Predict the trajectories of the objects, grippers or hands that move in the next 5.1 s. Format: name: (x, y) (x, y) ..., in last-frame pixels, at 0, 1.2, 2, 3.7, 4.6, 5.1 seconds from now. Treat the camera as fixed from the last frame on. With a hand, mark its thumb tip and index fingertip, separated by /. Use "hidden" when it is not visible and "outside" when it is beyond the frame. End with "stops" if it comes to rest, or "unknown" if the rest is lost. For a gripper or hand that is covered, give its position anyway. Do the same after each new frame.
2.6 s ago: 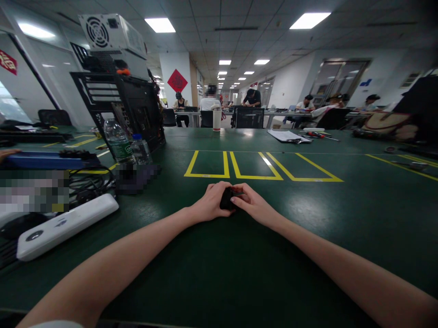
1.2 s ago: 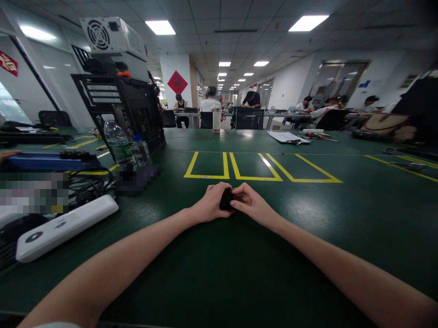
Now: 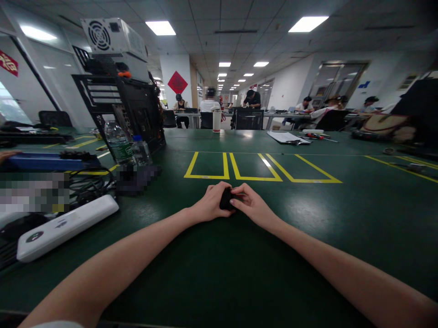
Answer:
black computer mouse: (227, 200) (227, 198) (225, 193) (156, 218) (233, 197) (232, 197)
left hand: (233, 212)/(235, 190) (234, 212)/(235, 190) (233, 205)/(232, 189) (165, 234)/(171, 207) (241, 214)/(244, 184) (239, 212)/(241, 185)
right hand: (233, 202)/(233, 195) (234, 201)/(231, 191) (242, 191)/(238, 186) unknown

